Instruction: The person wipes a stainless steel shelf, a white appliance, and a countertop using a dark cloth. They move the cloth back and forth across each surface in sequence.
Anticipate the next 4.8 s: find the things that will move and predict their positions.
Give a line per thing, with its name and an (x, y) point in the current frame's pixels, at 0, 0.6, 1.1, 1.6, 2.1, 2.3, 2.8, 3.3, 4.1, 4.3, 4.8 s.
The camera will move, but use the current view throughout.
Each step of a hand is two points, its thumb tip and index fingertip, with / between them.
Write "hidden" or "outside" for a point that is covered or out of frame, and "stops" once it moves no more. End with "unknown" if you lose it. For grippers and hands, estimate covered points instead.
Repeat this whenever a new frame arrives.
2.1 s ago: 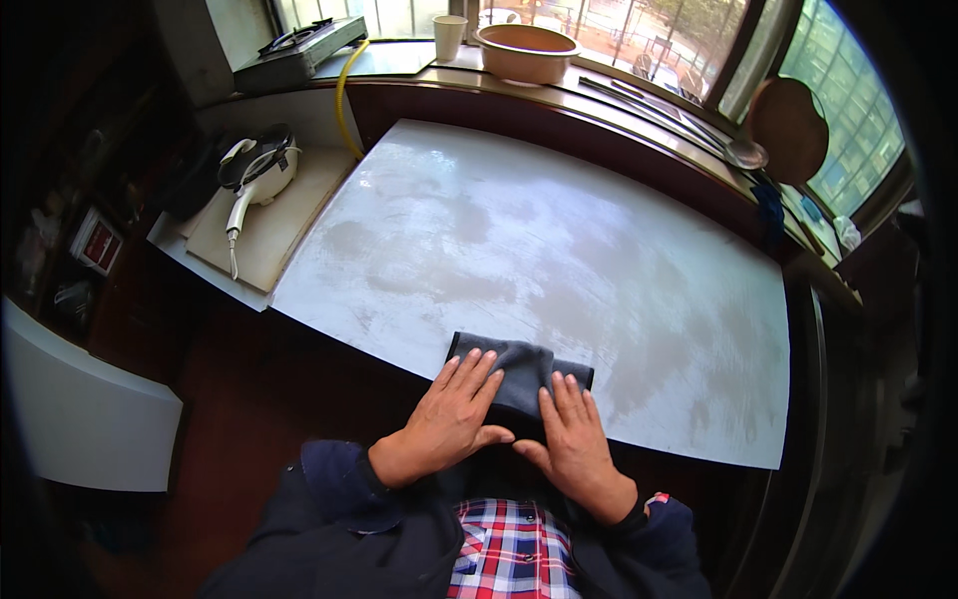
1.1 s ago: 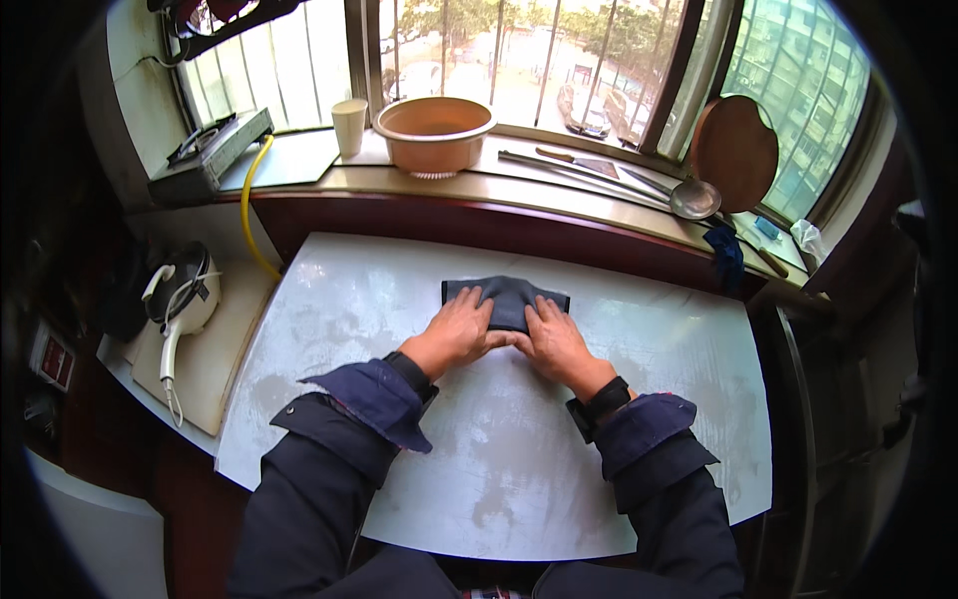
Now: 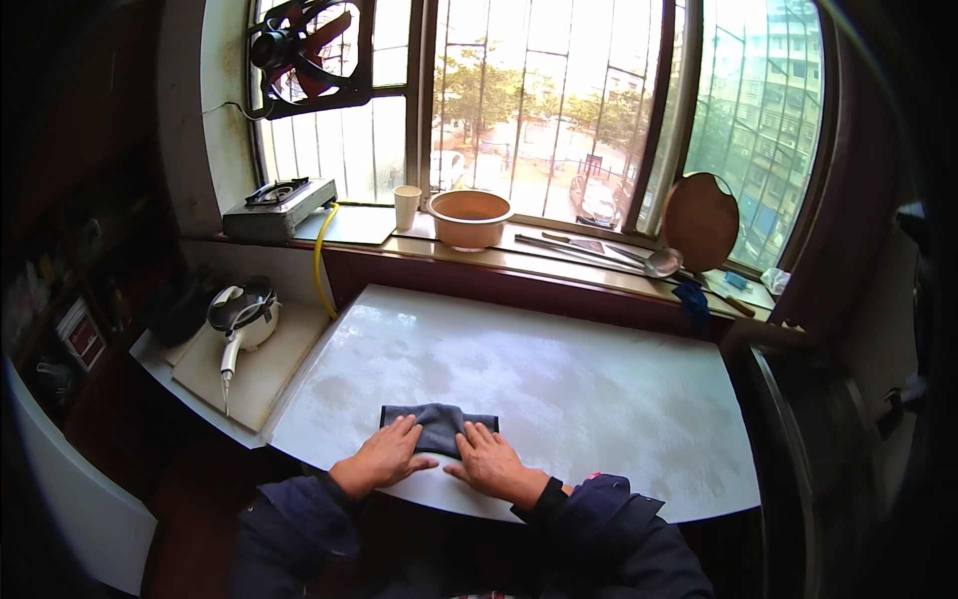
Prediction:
dark gray folded cloth: (439, 428) (457, 336) (419, 417) (342, 453) (360, 343) (384, 316) (375, 368) (388, 476) (518, 459) (527, 448) (527, 406)
left hand: (434, 464)/(417, 428) (460, 354)/(441, 343) (415, 452)/(399, 421) (335, 481)/(322, 451) (358, 359)/(342, 346) (385, 326)/(368, 318) (365, 390)/(357, 367) (388, 519)/(363, 472) (511, 495)/(493, 453) (515, 478)/(509, 435) (446, 379)/(474, 257)
right hand: (447, 469)/(461, 435) (460, 363)/(472, 347) (429, 459)/(442, 428) (358, 503)/(364, 466) (367, 374)/(378, 355) (389, 341)/(400, 330) (382, 400)/(396, 383) (407, 518)/(415, 485) (531, 497)/(540, 469) (536, 482)/(544, 456) (540, 439)/(551, 411)

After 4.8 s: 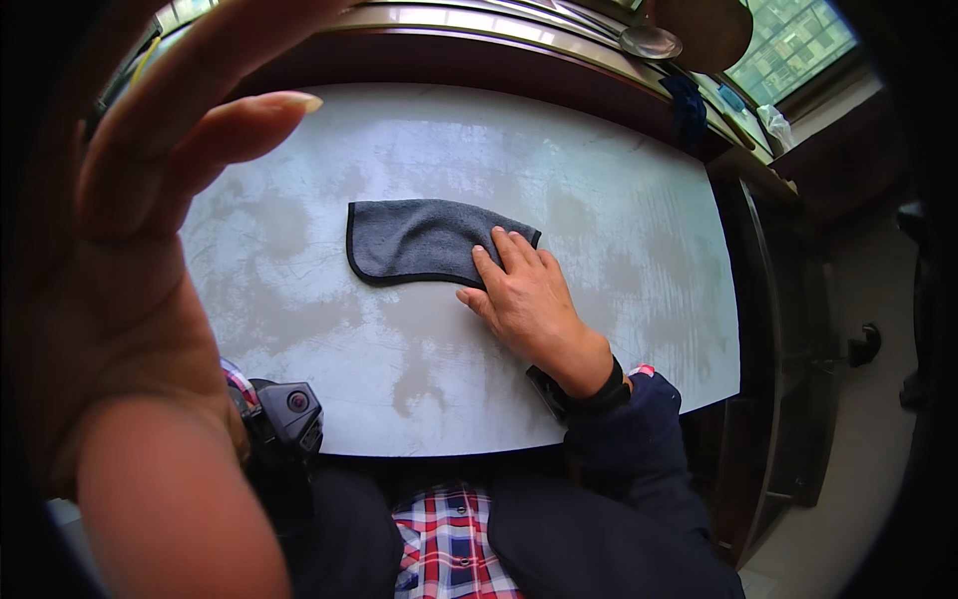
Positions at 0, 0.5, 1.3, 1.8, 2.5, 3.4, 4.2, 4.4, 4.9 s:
dark gray folded cloth: (440, 241) (443, 238) (448, 240) (443, 251) (449, 248) (454, 248) (447, 255) (446, 261) (448, 264)
right hand: (465, 294)/(480, 247) (467, 296)/(484, 244) (469, 296)/(485, 246) (472, 297)/(479, 250) (463, 293)/(476, 247) (467, 290)/(474, 244) (463, 302)/(480, 260) (463, 307)/(480, 273) (466, 307)/(488, 286)

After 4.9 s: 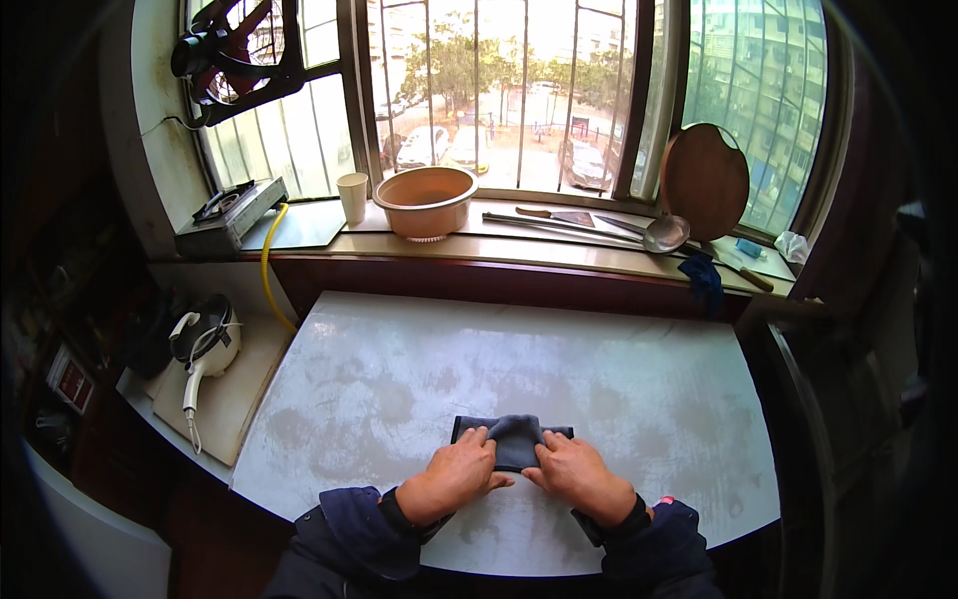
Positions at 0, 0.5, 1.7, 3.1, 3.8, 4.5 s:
dark gray folded cloth: (513, 443) (509, 525) (522, 552) (520, 521) (526, 476) (538, 380)
left hand: (508, 484)/(486, 457) (493, 574)/(482, 524) outside/(500, 549) (498, 568)/(491, 518) (510, 528)/(504, 477) (533, 422)/(521, 379)
right hand: (525, 475)/(544, 460) (526, 558)/(540, 521) (541, 596)/(547, 549) (540, 566)/(549, 519) (545, 523)/(566, 475) (552, 422)/(571, 384)

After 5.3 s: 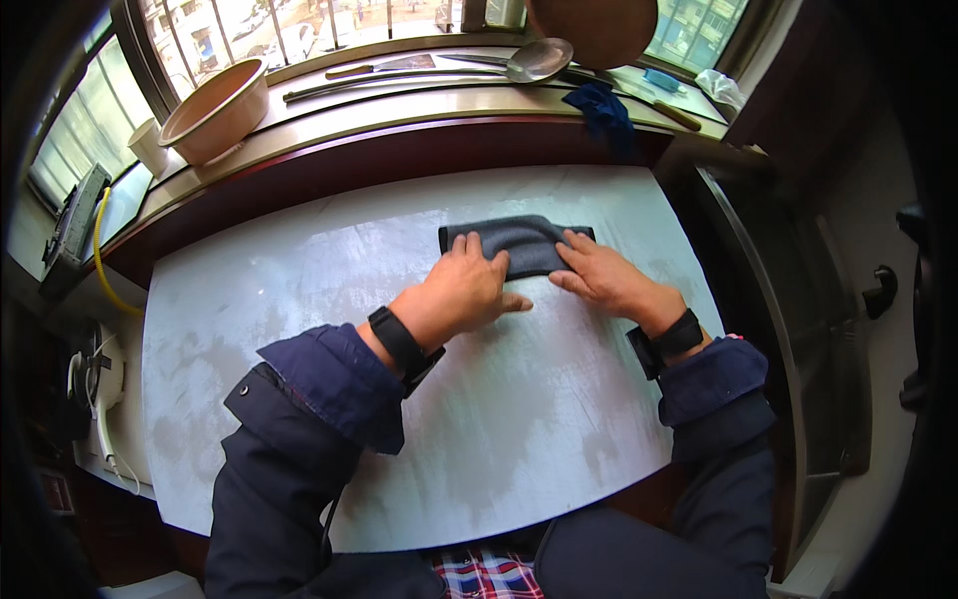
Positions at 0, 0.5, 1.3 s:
dark gray folded cloth: (518, 247) (549, 420) (354, 328)
left hand: (524, 309)/(499, 256) (534, 495)/(527, 426) (361, 375)/(336, 337)
right hand: (553, 281)/(560, 247) (584, 469)/(595, 418) (392, 371)/(399, 317)

